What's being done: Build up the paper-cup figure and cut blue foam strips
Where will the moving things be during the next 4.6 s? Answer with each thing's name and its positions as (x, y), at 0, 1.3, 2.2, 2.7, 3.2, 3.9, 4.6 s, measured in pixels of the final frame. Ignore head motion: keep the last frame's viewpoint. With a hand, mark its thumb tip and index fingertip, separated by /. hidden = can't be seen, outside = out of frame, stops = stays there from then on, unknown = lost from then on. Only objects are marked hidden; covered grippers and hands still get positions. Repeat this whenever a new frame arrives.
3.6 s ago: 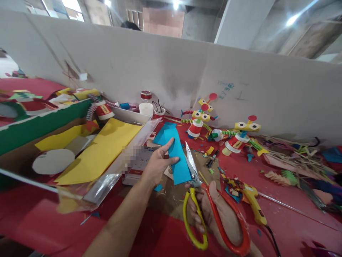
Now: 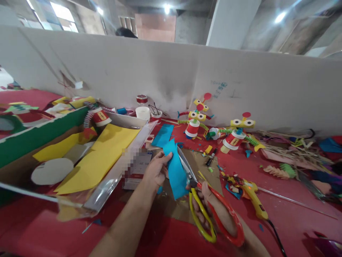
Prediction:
scissors with red and yellow handles: (199, 191) (207, 183) (237, 221) (248, 218) (260, 227) stops
long blue foam strip: (175, 170) (175, 150) (175, 158) (171, 148) (166, 150) (169, 150) (192, 183)
wider blue foam strip: hidden (182, 169) (181, 168) (178, 148) (180, 148) (183, 151) (190, 160)
left hand: (174, 153)/(170, 151) (170, 148)/(168, 151) (178, 154)/(176, 146) (175, 152)/(170, 149) (167, 148)/(163, 147) (170, 148)/(166, 147) (165, 146)/(162, 144)
right hand: (198, 186)/(191, 192) (207, 175)/(196, 181) (244, 234)/(241, 221) (264, 237)/(253, 215) (179, 212)/(181, 196) (202, 189)/(198, 176) (231, 240)/(223, 227)

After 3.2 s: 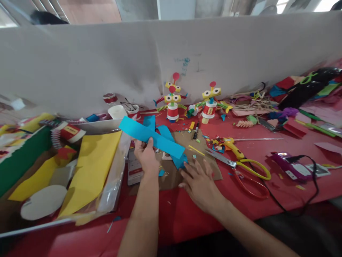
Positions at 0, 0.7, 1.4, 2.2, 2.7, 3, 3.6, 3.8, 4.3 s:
long blue foam strip: (153, 139) (155, 139) (184, 157) (175, 214) (178, 210) (179, 211) (179, 210) (182, 207) (178, 212)
wider blue foam strip: (167, 135) (170, 136) (179, 141) stops
left hand: (153, 137)/(149, 138) (156, 137)/(152, 137) (150, 136)/(147, 136) (208, 222)/(209, 207) (199, 216)/(201, 212) (171, 224)/(178, 217) (185, 225)/(191, 215) (190, 216)/(192, 216) (124, 240)/(128, 226)
right hand: (181, 182)/(180, 170) (193, 158)/(188, 150) (220, 181)/(214, 176) (220, 205)/(209, 199) (219, 207)/(215, 205) (219, 207)/(216, 206) (220, 208)/(217, 207) (219, 206)/(217, 205) (219, 206)/(221, 206)

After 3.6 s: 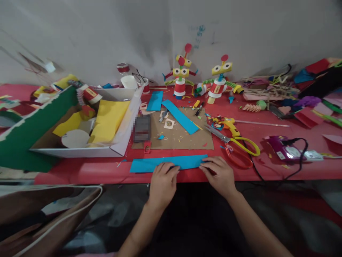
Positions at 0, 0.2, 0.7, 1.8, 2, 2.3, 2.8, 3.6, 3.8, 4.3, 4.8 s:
left hand: (172, 171)/(178, 167) (177, 167)/(179, 168) (126, 171)/(129, 164) (169, 167)/(167, 168) (162, 167)/(161, 168) (161, 167)/(160, 169) (161, 166)/(155, 168) (174, 168)/(173, 169) (172, 166)/(169, 169) (172, 165)/(164, 168) (147, 168)/(139, 172)
right hand: (202, 166)/(200, 166) (202, 164)/(201, 164) (202, 165)/(204, 165) (196, 165)/(197, 166) (196, 164)/(199, 166) (196, 163)/(202, 164) (203, 163)/(203, 163) (185, 168)/(185, 168) (186, 165)/(187, 166) (190, 164)/(195, 164) (199, 163)/(202, 163)

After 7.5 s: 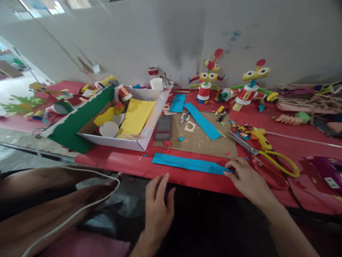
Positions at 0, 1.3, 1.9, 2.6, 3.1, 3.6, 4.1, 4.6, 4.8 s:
long blue foam strip: (193, 165) (200, 146) (203, 145) (202, 147) (198, 147) (190, 147) stops
left hand: (172, 190)/(168, 173) (181, 138)/(190, 135) (203, 148)/(203, 150) (202, 147)/(198, 149) (203, 148)/(198, 149) (175, 146)/(173, 148) (164, 144)/(163, 146) (164, 144)/(163, 146) (164, 147)/(170, 143)
right hand: (226, 171)/(226, 168) (228, 152)/(220, 151) (227, 150)/(221, 150) (227, 149)/(226, 148) (221, 159)/(212, 146) (215, 160)/(212, 147) (215, 161)/(211, 147) (216, 160)/(212, 146) (215, 160)/(209, 148)

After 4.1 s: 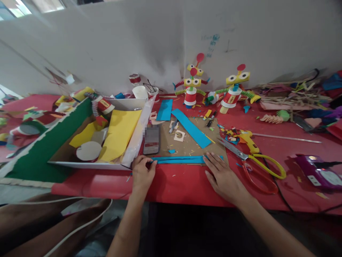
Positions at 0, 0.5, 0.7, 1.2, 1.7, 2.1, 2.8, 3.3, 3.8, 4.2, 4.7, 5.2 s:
long blue foam strip: (179, 160) (180, 159) (180, 160) (180, 160) (180, 159) (181, 159) (184, 159) (167, 150) (167, 136) (168, 132) (168, 134) (163, 145)
left hand: (154, 160)/(153, 162) (154, 160)/(152, 162) (154, 163)/(161, 158) (163, 175)/(166, 160) (167, 172)/(163, 159) (207, 174)/(203, 156) (206, 171)/(204, 154) (192, 137)/(193, 140) (194, 127)/(198, 125) (192, 126)/(201, 125) (193, 129)/(202, 125) (196, 128)/(196, 133)
right hand: (207, 171)/(203, 157) (209, 171)/(203, 157) (208, 171)/(201, 158) (208, 171)/(200, 160) (208, 171)/(203, 156) (209, 171)/(205, 156) (222, 156)/(219, 158) (206, 131)/(203, 132) (202, 124)/(203, 124) (206, 123)/(203, 122) (209, 121)/(206, 121) (205, 124)/(203, 122)

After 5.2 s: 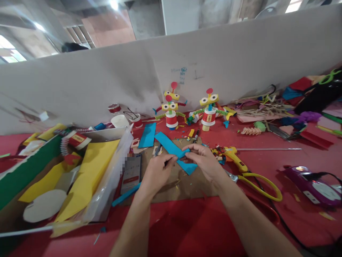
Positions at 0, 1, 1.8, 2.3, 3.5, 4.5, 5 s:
long blue foam strip: (138, 187) (164, 203) (166, 210) (166, 215) (155, 208) (156, 213) (156, 213)
yellow hot glue gun: (234, 156) (234, 156) (234, 156) (234, 156) (234, 156) (234, 154) (246, 141)
left hand: (177, 157)/(178, 162) (185, 165)/(182, 170) (184, 166)/(184, 169) (186, 171)/(186, 171) (184, 191)/(190, 184) (185, 190)/(188, 187) (186, 191)/(188, 188)
right hand: (184, 153)/(183, 150) (182, 152)/(184, 157) (182, 154)/(184, 156) (186, 154)/(187, 156) (196, 179)/(195, 184) (235, 162)/(236, 162) (248, 150)/(251, 143)

